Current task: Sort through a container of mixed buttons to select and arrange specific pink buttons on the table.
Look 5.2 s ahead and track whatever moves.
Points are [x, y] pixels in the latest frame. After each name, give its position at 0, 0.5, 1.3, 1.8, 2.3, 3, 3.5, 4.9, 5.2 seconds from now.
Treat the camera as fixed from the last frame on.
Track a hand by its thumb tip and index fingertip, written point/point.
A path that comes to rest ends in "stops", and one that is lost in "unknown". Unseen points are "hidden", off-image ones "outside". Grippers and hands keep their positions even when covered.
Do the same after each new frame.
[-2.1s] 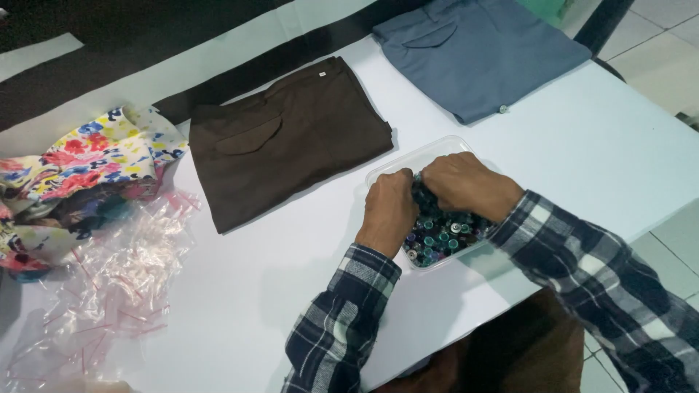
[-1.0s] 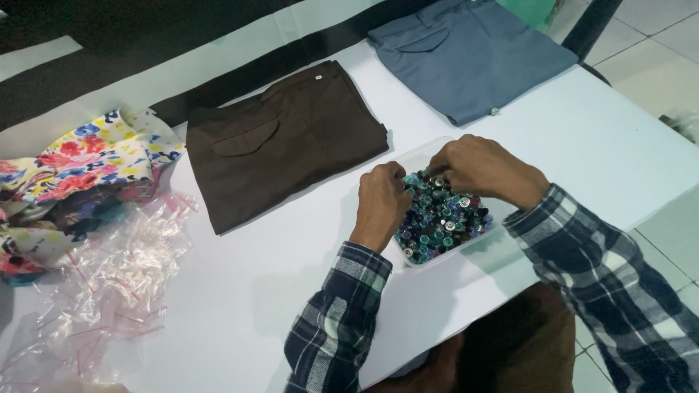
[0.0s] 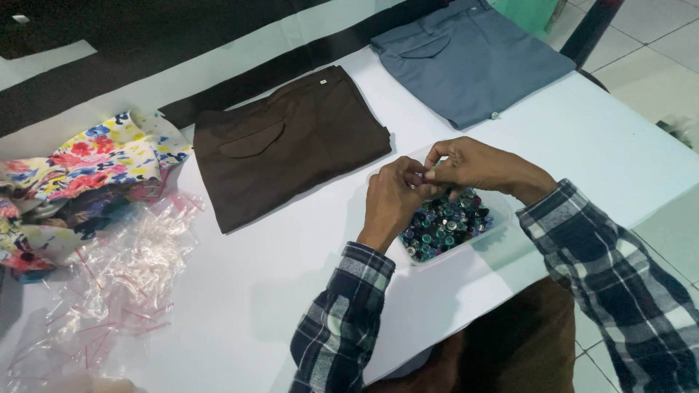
pink button: [416, 178] hidden hidden hidden hidden hidden [300, 275] [304, 281] [304, 281]
pink button: hidden hidden hidden [431, 177] [366, 190] [326, 241] [304, 269] [312, 272] [312, 272]
left hand: [430, 190]/[425, 170] [416, 190]/[418, 181] [432, 191]/[434, 175] [433, 186]/[432, 170] [369, 199]/[372, 187] [296, 279]/[298, 270] [312, 273]/[306, 258] [395, 192]/[398, 193] [392, 188]/[395, 191]
right hand: [423, 175]/[423, 177] [478, 197]/[475, 197] [440, 173]/[436, 180] [433, 180]/[425, 183] [376, 192]/[365, 182] [302, 270]/[298, 268] [376, 249]/[369, 231] [421, 193]/[430, 199] [433, 190]/[433, 189]

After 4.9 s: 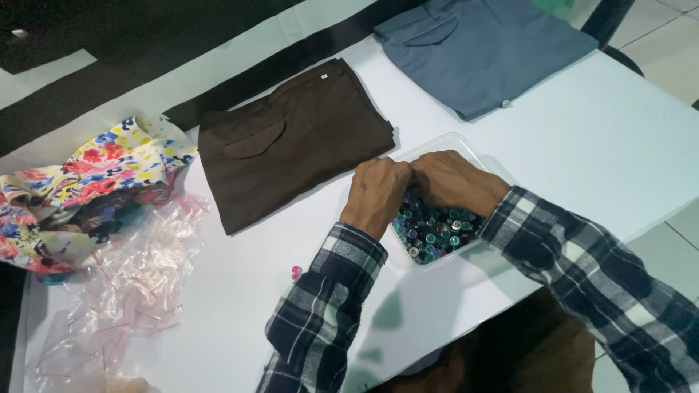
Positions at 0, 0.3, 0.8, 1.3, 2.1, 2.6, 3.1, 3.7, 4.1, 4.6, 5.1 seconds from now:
pink button: hidden hidden hidden hidden hidden [439, 155] [414, 150] [315, 263] [305, 270] [315, 271] [315, 271]
left hand: [392, 183]/[396, 184] [389, 179]/[392, 181] [410, 179]/[411, 183] [403, 184]/[409, 177] [406, 176]/[416, 168] [424, 160]/[429, 154] [412, 157]/[415, 145] [302, 275]/[300, 266] [304, 281]/[293, 262] [398, 225]/[404, 219] [402, 209]/[418, 206]
right hand: [420, 183]/[429, 189] [431, 179]/[432, 178] [455, 178]/[455, 180] [449, 170]/[451, 172] [436, 169]/[425, 163] [436, 149]/[430, 153] [419, 154]/[414, 147] [318, 265]/[310, 254] [313, 274]/[299, 259] [447, 188]/[422, 192] [445, 181]/[428, 184]

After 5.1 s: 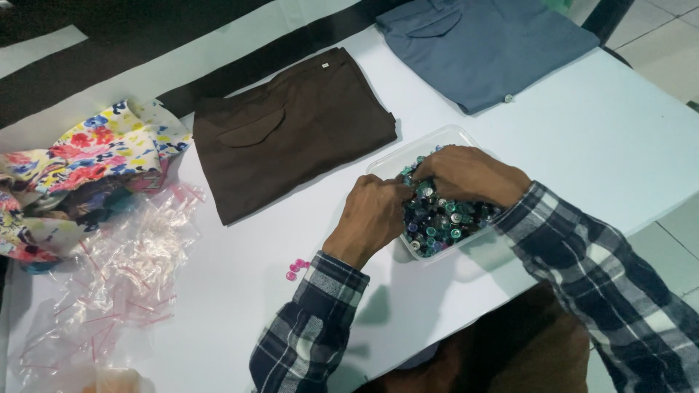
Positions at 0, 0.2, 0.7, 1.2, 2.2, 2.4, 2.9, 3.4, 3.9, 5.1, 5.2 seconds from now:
left hand: [395, 205]/[411, 202] [392, 200]/[407, 194] [394, 196]/[411, 188] [383, 194]/[394, 186] [392, 186]/[405, 182] [387, 189]/[401, 175] [394, 195]/[401, 172] [408, 190]/[410, 167] [406, 179]/[410, 162] stops
right hand: [439, 178]/[421, 181] [436, 187]/[423, 188] [452, 172]/[434, 171] [422, 188]/[413, 188] [420, 175]/[413, 177] [422, 179]/[409, 175] [432, 185]/[427, 184] [429, 172]/[420, 167] [433, 167]/[426, 148] [442, 162]/[438, 163] [463, 173]/[457, 174]

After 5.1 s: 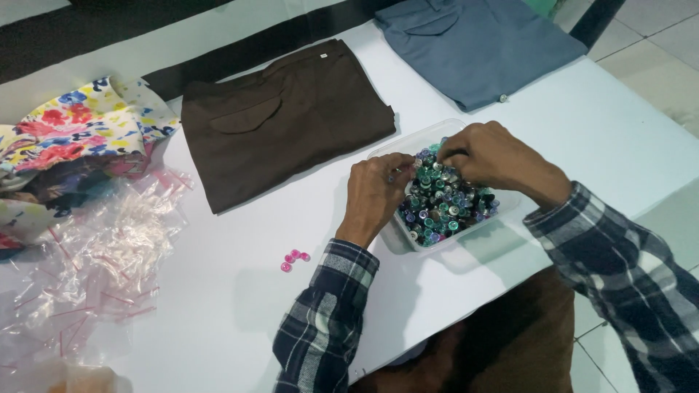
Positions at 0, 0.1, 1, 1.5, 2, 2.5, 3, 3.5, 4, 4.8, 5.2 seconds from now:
pink button: hidden hidden hidden hidden hidden hidden hidden hidden hidden [423, 162] [343, 253]
left hand: [409, 174]/[415, 160] [410, 175]/[417, 161] [407, 175]/[413, 169] [406, 174]/[409, 168] [404, 175]/[409, 168] [405, 174]/[411, 170] [406, 176]/[410, 172] [407, 176]/[410, 173] [404, 175]/[409, 170] [414, 170]/[416, 165] [326, 252]/[322, 241]
right hand: [447, 160]/[441, 161] [466, 171]/[459, 173] [443, 177]/[439, 177] [441, 170]/[434, 169] [452, 168]/[447, 163] [438, 171]/[421, 168] [466, 175]/[448, 180] [438, 174]/[431, 175] [431, 168]/[424, 163] [428, 171]/[418, 160] [344, 258]/[334, 253]

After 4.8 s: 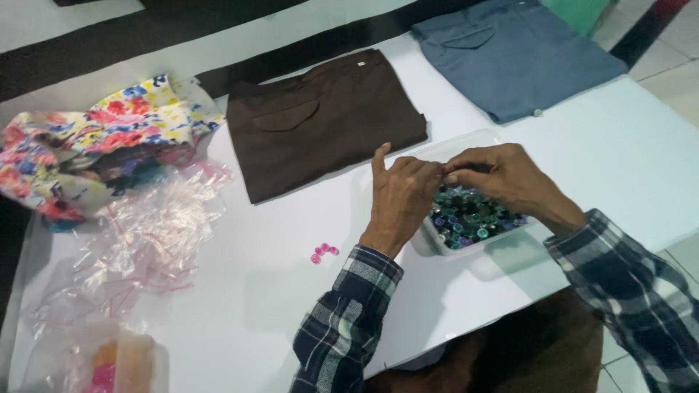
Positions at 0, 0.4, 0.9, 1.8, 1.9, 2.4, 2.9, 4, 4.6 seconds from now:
pink button: hidden [342, 247] [310, 278] [312, 275] [311, 275] [311, 272] hidden [328, 275] [328, 275]
pink button: [446, 169] [359, 254] [328, 273] [328, 271] [326, 272] [324, 271] [322, 273] [340, 275] [340, 275]
left hand: [435, 178]/[439, 173] [346, 250]/[343, 240] [314, 279]/[313, 274] [314, 278]/[312, 275] [313, 279]/[312, 276] [310, 280]/[310, 278] [319, 283]/[311, 278] [432, 223]/[446, 213] [434, 214]/[445, 213]
right hand: [450, 179]/[441, 167] [363, 257]/[354, 251] [331, 274]/[329, 268] [333, 273]/[330, 262] [332, 274]/[329, 263] [332, 272]/[331, 260] [333, 283]/[327, 260] [482, 187]/[467, 183] [490, 208]/[480, 211]

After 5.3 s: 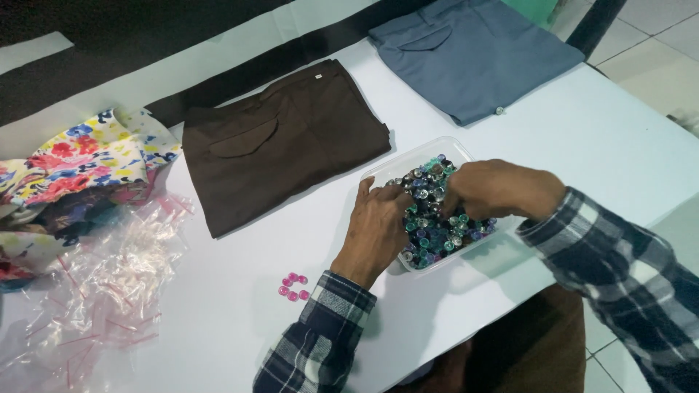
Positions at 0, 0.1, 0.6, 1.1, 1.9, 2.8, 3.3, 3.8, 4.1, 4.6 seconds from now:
pink button: hidden hidden hidden hidden hidden hidden hidden [425, 186] [414, 195] hidden
left hand: [396, 219]/[411, 208] [398, 220]/[414, 211] [399, 221]/[422, 210] [404, 218]/[420, 209] [402, 216]/[415, 216] [407, 210]/[417, 206] [407, 209]/[418, 200] [412, 207]/[413, 183] [414, 203]/[417, 187] [412, 195]/[417, 192]
right hand: [475, 210]/[450, 218] [453, 204]/[430, 206] [453, 199]/[428, 198] [454, 185]/[445, 185] [447, 198]/[439, 183] [447, 179]/[443, 178] [436, 184]/[433, 184] [432, 186]/[419, 187] [424, 195]/[410, 195] [450, 196]/[439, 195]

